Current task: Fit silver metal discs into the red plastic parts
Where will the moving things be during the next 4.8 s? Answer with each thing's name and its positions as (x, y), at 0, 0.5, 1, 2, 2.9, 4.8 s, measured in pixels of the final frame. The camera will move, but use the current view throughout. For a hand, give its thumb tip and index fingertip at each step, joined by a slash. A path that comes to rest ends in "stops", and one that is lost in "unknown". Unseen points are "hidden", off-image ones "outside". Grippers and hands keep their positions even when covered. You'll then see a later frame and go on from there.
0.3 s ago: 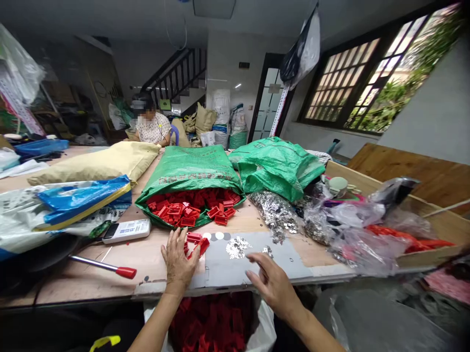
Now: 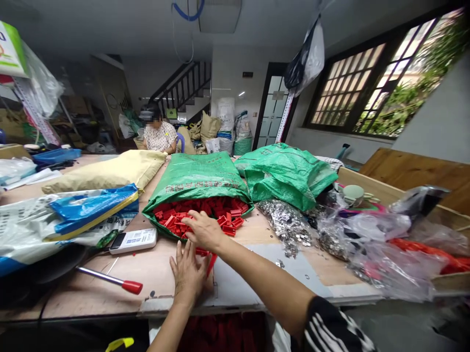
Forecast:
bunch of red plastic parts: (189, 223) (185, 217) (193, 222) (198, 246) (197, 247) (186, 251)
left hand: (205, 253)/(195, 240) (204, 252)/(192, 240) (203, 251)/(184, 237) (203, 254)/(178, 236) (200, 254)/(180, 238) (202, 265)/(204, 253)
right hand: (187, 234)/(183, 223) (169, 234)/(177, 220) (190, 229)/(187, 218) (198, 234)/(199, 224) (215, 224)/(214, 218) unknown

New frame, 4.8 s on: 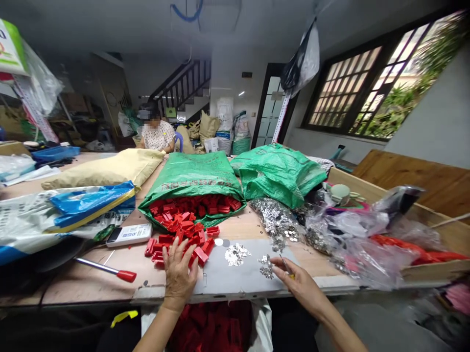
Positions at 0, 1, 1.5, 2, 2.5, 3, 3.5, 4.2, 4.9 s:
red plastic housing: hidden (190, 262) (212, 317) (212, 333) (225, 322) (225, 317) (221, 320) (221, 324) (222, 330)
small yellow-handled screwdriver: hidden (290, 280) hidden hidden hidden (281, 270) (251, 317) stops
left hand: (194, 257)/(196, 245) (196, 261)/(193, 247) (207, 307)/(209, 302) (218, 315)/(219, 305) (226, 321)/(221, 302) (229, 325)/(219, 300) (225, 327)/(223, 300) (225, 335)/(221, 305) (225, 339)/(223, 308)

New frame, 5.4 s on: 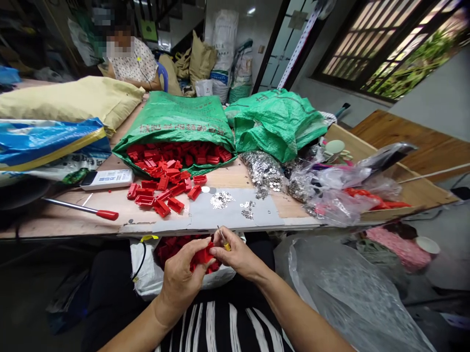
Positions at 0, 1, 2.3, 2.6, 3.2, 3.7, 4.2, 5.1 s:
red plastic housing: (205, 254) (196, 231) (199, 233) (200, 234) (195, 220) (196, 221) (196, 220) (194, 225)
small yellow-handled screwdriver: (225, 242) hidden (220, 224) (221, 225) (213, 221) (209, 225) (205, 225) (211, 226)
left hand: (209, 259)/(211, 241) (200, 236)/(193, 224) (203, 237)/(204, 222) (204, 238)/(206, 222) (200, 225)/(199, 214) (199, 226)/(202, 213) (197, 226)/(202, 214) (200, 230)/(195, 215)
right hand: (209, 249)/(217, 245) (237, 199)/(236, 198) (208, 227)/(210, 231) (208, 228)/(212, 232) (215, 223)/(210, 223) (212, 227)/(208, 227) (210, 225)/(207, 227) (214, 233)/(208, 228)

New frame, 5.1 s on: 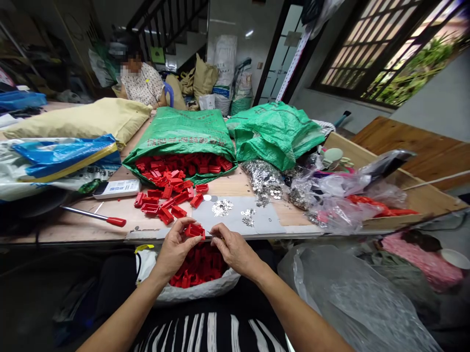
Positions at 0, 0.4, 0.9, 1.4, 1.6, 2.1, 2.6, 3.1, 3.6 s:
red plastic housing: (195, 232) (196, 229) (197, 228) (197, 228) (194, 232) (194, 240) (194, 242) (188, 241) hidden
left hand: (201, 236)/(196, 222) (200, 234)/(203, 220) (199, 234)/(203, 220) (200, 236)/(203, 223) (200, 237)/(199, 225) (189, 234)/(192, 232) (189, 235)/(191, 233) (185, 237)/(182, 241) (187, 248)/(186, 247)
right hand: (214, 240)/(209, 235) (211, 235)/(207, 234) (210, 235)/(206, 235) (209, 234)/(205, 234) (212, 234)/(207, 232) (202, 244)/(196, 232) (201, 244)/(196, 236) (196, 228)/(192, 238) (194, 214)/(190, 205)

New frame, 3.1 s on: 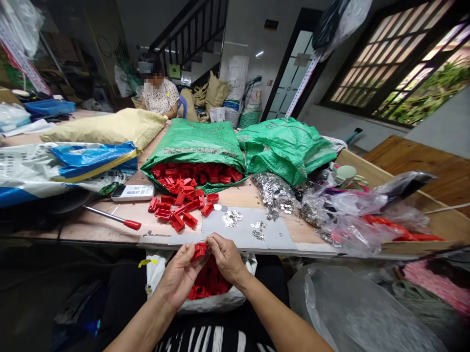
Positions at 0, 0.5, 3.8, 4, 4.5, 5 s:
red plastic housing: (207, 209) (208, 208) hidden hidden hidden (200, 241)
left hand: (197, 246)/(194, 249) (197, 257)/(196, 256) unknown
right hand: (208, 238)/(203, 248) (204, 223)/(200, 214) unknown

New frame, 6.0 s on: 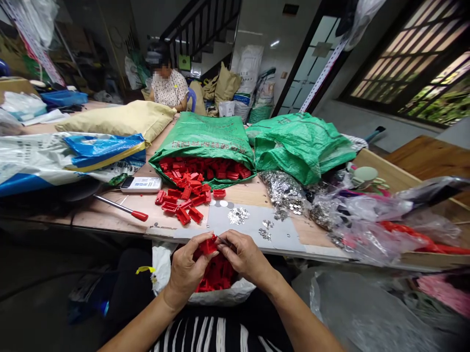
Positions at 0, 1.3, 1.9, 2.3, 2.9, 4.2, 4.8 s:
red plastic housing: (208, 245) (217, 254) (212, 245) (209, 241) (208, 236) (213, 232) (213, 232)
small yellow-handled screwdriver: (228, 243) (232, 244) (240, 229) (237, 216) (238, 220) (224, 239) (221, 238)
left hand: (213, 250)/(213, 235) (220, 260)/(220, 244) (215, 249)/(211, 238) (212, 246)/(208, 235) (214, 241)/(209, 228) (217, 239)/(222, 224) (214, 239)/(221, 225)
right hand: (220, 245)/(218, 248) (224, 252)/(226, 245) (228, 234)/(229, 234) (234, 218)/(234, 218) (230, 220)/(230, 216) (227, 240)/(223, 239) (225, 240)/(221, 241)

